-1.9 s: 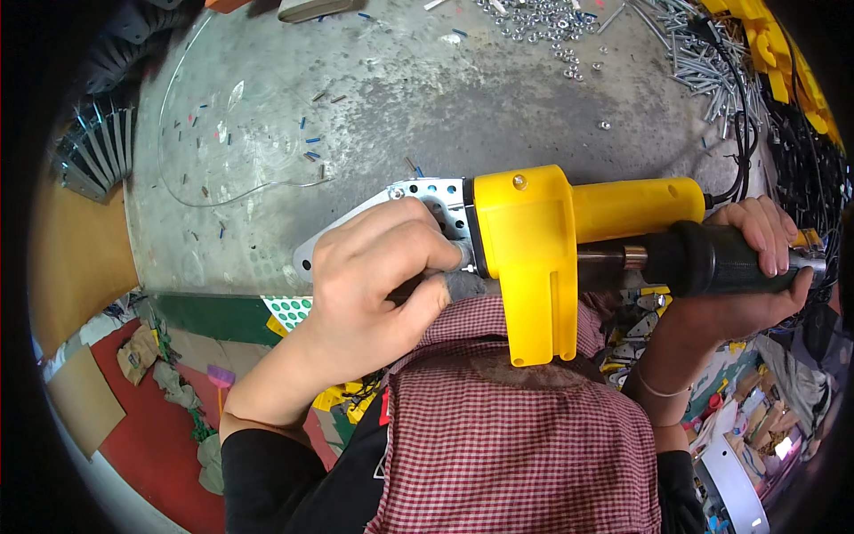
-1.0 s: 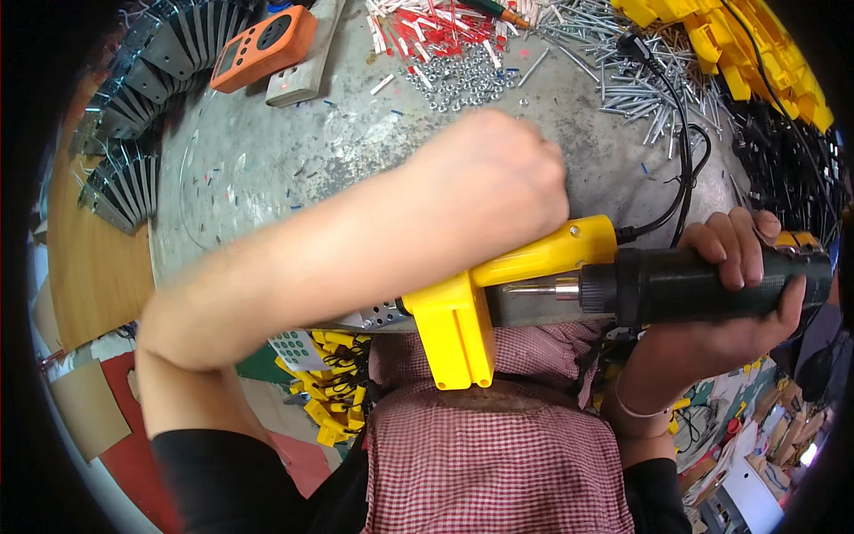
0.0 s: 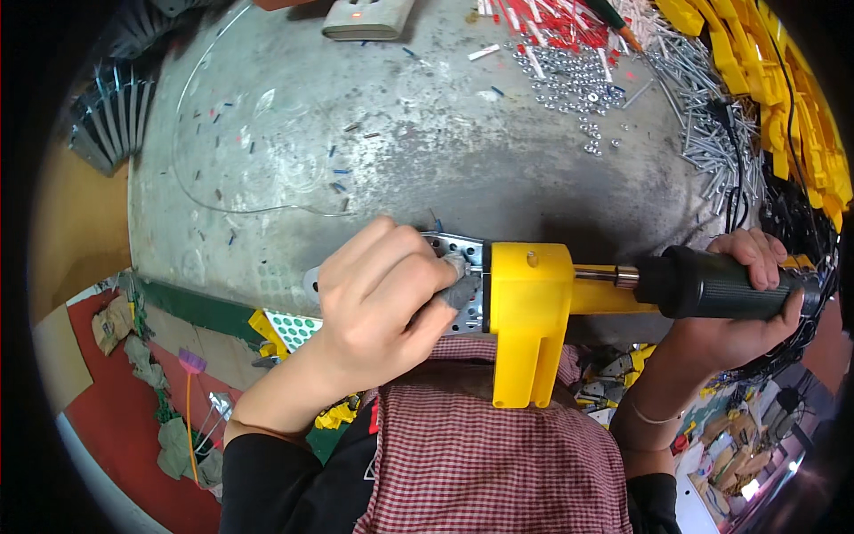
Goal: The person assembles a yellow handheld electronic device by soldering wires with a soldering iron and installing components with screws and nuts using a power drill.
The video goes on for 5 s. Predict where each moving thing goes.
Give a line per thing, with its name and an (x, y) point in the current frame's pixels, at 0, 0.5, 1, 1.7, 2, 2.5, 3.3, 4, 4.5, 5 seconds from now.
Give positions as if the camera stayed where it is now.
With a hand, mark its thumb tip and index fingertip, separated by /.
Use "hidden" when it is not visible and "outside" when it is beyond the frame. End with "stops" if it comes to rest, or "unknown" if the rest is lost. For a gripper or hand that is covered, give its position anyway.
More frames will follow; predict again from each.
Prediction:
assembled yellow tool with metal plate and black cord: (530, 286) (530, 287) (508, 286) (508, 301) (278, 233) (227, 169) (224, 182) (229, 174) (250, 129) (323, 361)
dark green electric screwdriver: (721, 286) (725, 293) (702, 273) (745, 274) (758, 275) (776, 275) stops
left hand: (444, 289)/(438, 277) (429, 285)/(456, 257) (410, 277)/(439, 252) (407, 324)/(396, 278) (229, 239)/(218, 199) (222, 260)/(192, 236) (325, 363)/(284, 328) (238, 272)/(187, 238) (260, 150)/(240, 81) (363, 353)/(350, 323)
right hand: (800, 298)/(782, 256) (801, 290)/(782, 254) (803, 291)/(781, 239) (743, 117)/(744, 109) outside outside (332, 361)/(317, 349) (271, 54)/(282, 52) outside (326, 301)/(284, 71)

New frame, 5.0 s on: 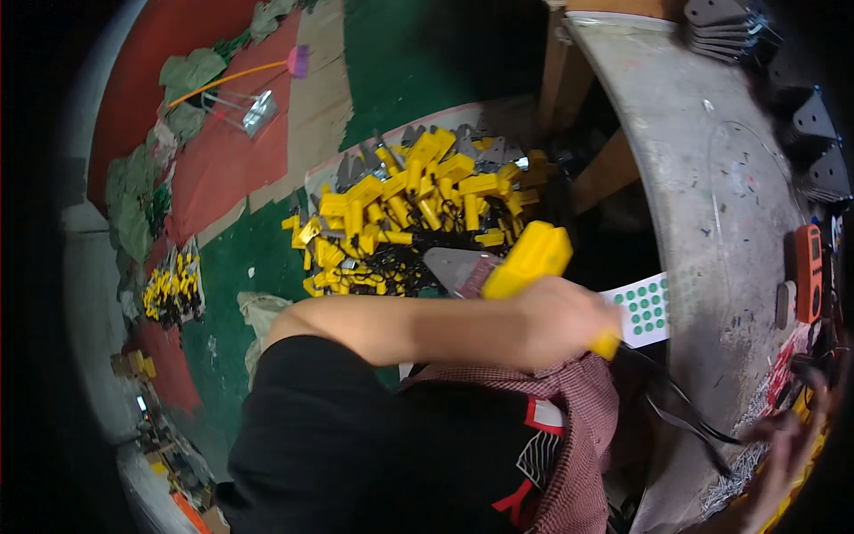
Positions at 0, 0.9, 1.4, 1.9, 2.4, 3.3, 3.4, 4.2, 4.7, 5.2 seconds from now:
perforated metal heating plate with white wires: hidden hidden outside (715, 448) (712, 458) (707, 474) (705, 473) (702, 459) (702, 469) (715, 474)
left hand: (577, 341)/(609, 325) (482, 119)/(490, 106) outside (658, 437)/(719, 425) (669, 449)/(724, 433) (671, 440)/(713, 464) (667, 440)/(711, 463) (653, 451)/(696, 453) (656, 454)/(705, 454) (678, 447)/(740, 420)

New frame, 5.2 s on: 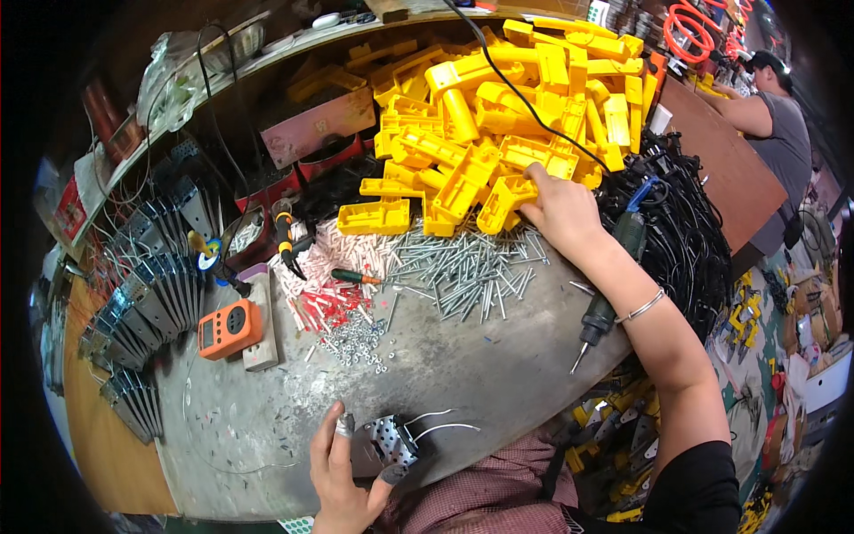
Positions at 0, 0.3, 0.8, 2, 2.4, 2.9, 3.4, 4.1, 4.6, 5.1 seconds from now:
yellow plastic handle housing: hidden hidden (457, 136) (286, 450) (330, 431) (360, 419) (335, 418) (355, 435) (387, 420) (312, 421)
long silver screw: hidden hidden hidden hidden hidden (367, 403) (463, 329) (446, 366) (430, 398) (407, 406)
long silver screw: hidden hidden hidden hidden hidden (390, 395) (434, 366) (452, 363) (470, 359) hidden
left hand: (397, 465)/(336, 418) (374, 464)/(337, 423) (360, 458)/(339, 416) (249, 462)/(271, 402) (346, 450)/(323, 406) (368, 449)/(352, 398) (347, 449)/(316, 404) (363, 459)/(330, 420) (388, 447)/(371, 400) (393, 433)/(367, 379)
right hand: (524, 211)/(534, 183) (493, 229)/(491, 198) (483, 141)/(474, 124) (539, 276)/(532, 269) (487, 316)/(482, 301) (392, 390)/(392, 374) (436, 355)/(442, 335) (470, 387)/(461, 378) (452, 390)/(450, 366) (422, 403)/(414, 387)

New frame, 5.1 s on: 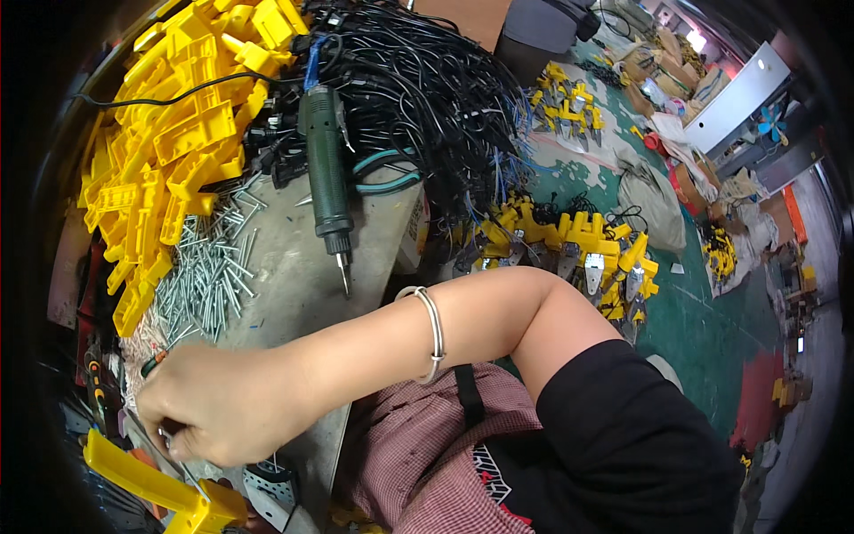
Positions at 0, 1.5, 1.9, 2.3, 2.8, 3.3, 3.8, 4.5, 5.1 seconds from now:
dark green electric screwdriver: (327, 167) (327, 167) (327, 167) (327, 167) (327, 167) (327, 167) (267, 225) (262, 289) (271, 285)
yellow plastic handle housing: (211, 510) (222, 486) (208, 492) (270, 439) (271, 441) (280, 435) (272, 450) (275, 452) (279, 449)
left hand: (259, 474)/(218, 441) (249, 483)/(202, 483) (244, 510)/(199, 474) (312, 478)/(242, 451) (313, 478)/(237, 449) (322, 476)/(267, 421) (314, 471)/(233, 425) (317, 477)/(243, 426) (322, 475)/(238, 420)
right hand: (189, 459)/(179, 450) (187, 484)/(160, 477) (198, 423)/(161, 448) (295, 399)/(253, 401) (309, 430)/(272, 402) (324, 206)/(324, 149) (226, 154)/(216, 168) (229, 214)/(217, 237) (242, 211)/(228, 233)

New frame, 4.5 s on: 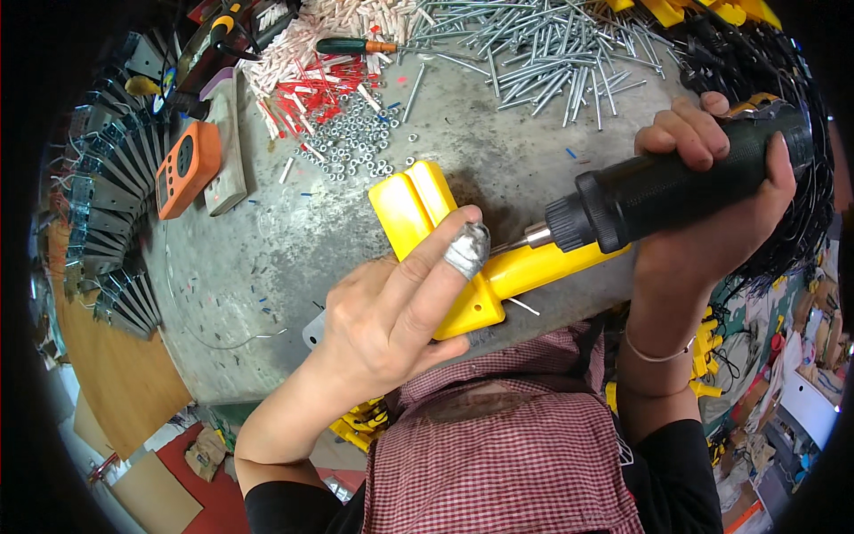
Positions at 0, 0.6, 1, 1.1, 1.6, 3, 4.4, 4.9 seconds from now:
dark green electric screwdriver: (681, 180) (684, 187) (667, 183) (666, 178) (668, 180) (681, 188) (679, 255) (688, 253)
perforated metal heating plate with white wires: (360, 314) (359, 315) (355, 318) (333, 318) (333, 318) (370, 315) (382, 320) (382, 310)
yellow plastic handle housing: (460, 294) (465, 293) (462, 293) (450, 293) (450, 293) (457, 292) (461, 286) (473, 279)
left hand: (454, 340)/(466, 240) (456, 340)/(461, 224) (459, 338)/(467, 252) (451, 320)/(430, 208) (296, 278)/(286, 208) (399, 316)/(386, 298) (425, 341)/(394, 277) (320, 241)/(324, 226)
right hand: (777, 146)/(718, 101) (777, 158)/(723, 113) (759, 148)/(704, 110) (755, 148)/(702, 109) (745, 150)/(703, 106) (771, 154)/(721, 126) (779, 255)/(745, 200) (777, 256)/(748, 185)

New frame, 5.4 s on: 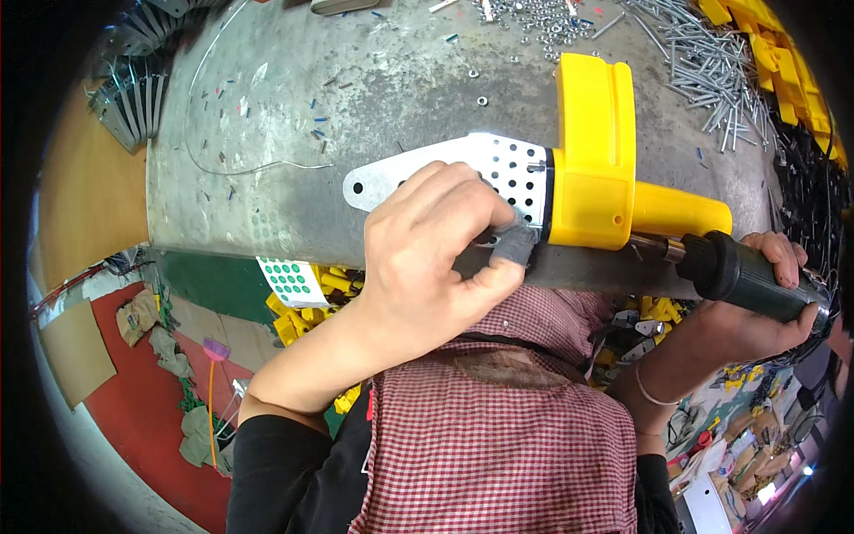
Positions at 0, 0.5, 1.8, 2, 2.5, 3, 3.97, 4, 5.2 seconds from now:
dark green electric screwdriver: (747, 278) (747, 280) (740, 269) (737, 269) (751, 273) (748, 263) (750, 280) (744, 286) (775, 209)
perforated metal heating plate with white wires: (467, 174) (468, 174) (454, 171) (475, 172) (480, 184) (459, 168) (472, 168) (469, 167) (334, 169)
black gasket ring: (548, 195) (545, 197) (527, 196) (556, 193) (552, 205) (535, 187) (541, 192) (534, 197) (387, 133)
yellow plastic handle housing: (591, 203) (591, 205) (572, 198) (594, 198) (592, 207) (578, 193) (587, 199) (581, 202) (444, 106)
left hand: (501, 248)/(489, 226) (493, 238)/(496, 220) (483, 236)/(511, 202) (488, 236)/(525, 207) (499, 247)/(525, 217) (476, 225)/(490, 202) (484, 229)/(494, 206) (485, 230)/(495, 207) (340, 131)/(351, 102)
right hand: (810, 311)/(803, 257) (809, 307)/(803, 258) (804, 298)/(795, 245) (794, 292)/(791, 249) (797, 328)/(810, 227) (811, 321)/(808, 235) (813, 307)/(801, 273) (814, 310)/(802, 276) (825, 328)/(822, 339)

